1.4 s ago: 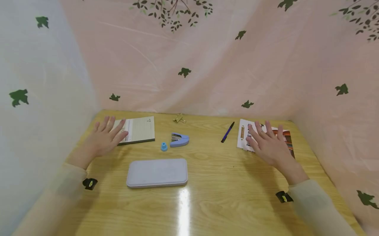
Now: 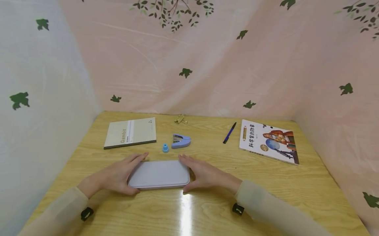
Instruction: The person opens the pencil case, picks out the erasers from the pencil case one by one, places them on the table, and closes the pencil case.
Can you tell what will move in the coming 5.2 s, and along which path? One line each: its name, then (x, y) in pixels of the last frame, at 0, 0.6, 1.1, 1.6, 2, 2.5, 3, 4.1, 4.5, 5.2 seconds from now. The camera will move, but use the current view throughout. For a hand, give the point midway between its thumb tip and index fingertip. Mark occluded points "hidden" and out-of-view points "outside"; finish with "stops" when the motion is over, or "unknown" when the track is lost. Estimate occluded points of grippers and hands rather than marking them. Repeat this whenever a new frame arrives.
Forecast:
lavender pencil case: (159, 174) (159, 174) (158, 174) (158, 174) (158, 174) (158, 174) (158, 173) (161, 165) stops
left hand: (145, 172) (142, 173) (141, 174) (141, 173) (142, 173) (142, 173) (141, 170) (133, 162) stops
right hand: (181, 172) (179, 173) (179, 173) (178, 173) (179, 172) (179, 172) (181, 164) (187, 148) stops

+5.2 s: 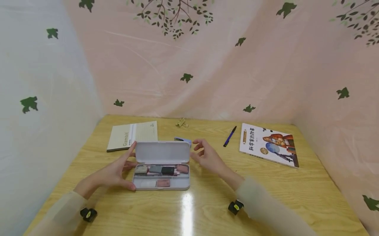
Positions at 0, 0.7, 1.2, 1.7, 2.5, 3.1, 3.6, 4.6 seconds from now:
pink eraser: (182, 168) (182, 169) (182, 170) (183, 169) (183, 171) (184, 168) (205, 162) (213, 162)
right hand: (191, 150) (184, 171) (181, 172) (181, 172) (180, 173) (183, 170) (204, 163) (213, 161)

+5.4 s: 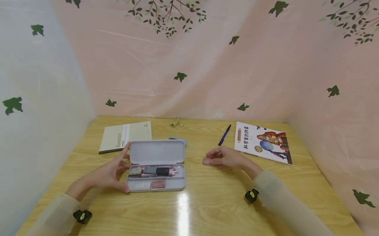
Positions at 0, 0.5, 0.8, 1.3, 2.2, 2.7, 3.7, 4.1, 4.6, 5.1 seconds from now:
black eraser: (162, 171) (162, 171) (162, 171) (162, 171) (162, 171) (162, 171) (163, 172) (168, 173) (185, 165) (217, 157)
right hand: (207, 159) (208, 158) (207, 156) (191, 156) (168, 171) (166, 172) (165, 173) (170, 172) (187, 163) (220, 157)

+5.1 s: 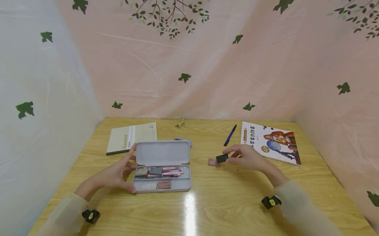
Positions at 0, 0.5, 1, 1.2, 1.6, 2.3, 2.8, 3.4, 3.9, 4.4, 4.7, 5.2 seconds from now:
black eraser: (222, 158) (232, 162) stops
blue-gray eraser: (156, 171) (156, 171) (156, 171) (156, 171) (156, 171) (156, 171) (156, 171) (156, 171) (156, 171) (155, 174) (168, 173) (217, 164)
right hand: (225, 158) (235, 161) (235, 162) (236, 160) (234, 156) (191, 157) (167, 169) (161, 173) (159, 176) (160, 175) (173, 175) (220, 167)

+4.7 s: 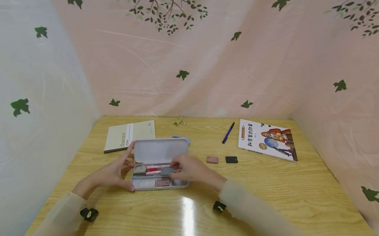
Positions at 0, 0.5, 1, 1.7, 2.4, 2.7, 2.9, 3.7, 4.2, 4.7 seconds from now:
blue-gray eraser: (167, 171) (215, 161) (246, 160) (249, 160) stops
right hand: (171, 173) (219, 165) (249, 162) (248, 157) (194, 165) (171, 170) (161, 173) (148, 174) (147, 174) (145, 173)

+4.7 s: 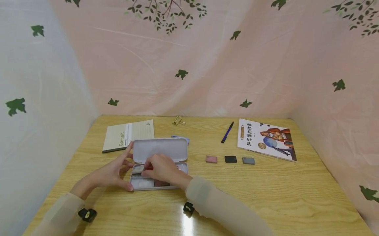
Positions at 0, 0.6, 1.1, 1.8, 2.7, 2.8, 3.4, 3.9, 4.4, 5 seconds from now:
pale beige eraser: (139, 169) (143, 168) (172, 164) (210, 175) stops
right hand: (144, 173) (145, 166) (175, 165) (215, 175) (213, 166) (210, 165) (177, 175) (165, 182) (163, 184) (161, 183)

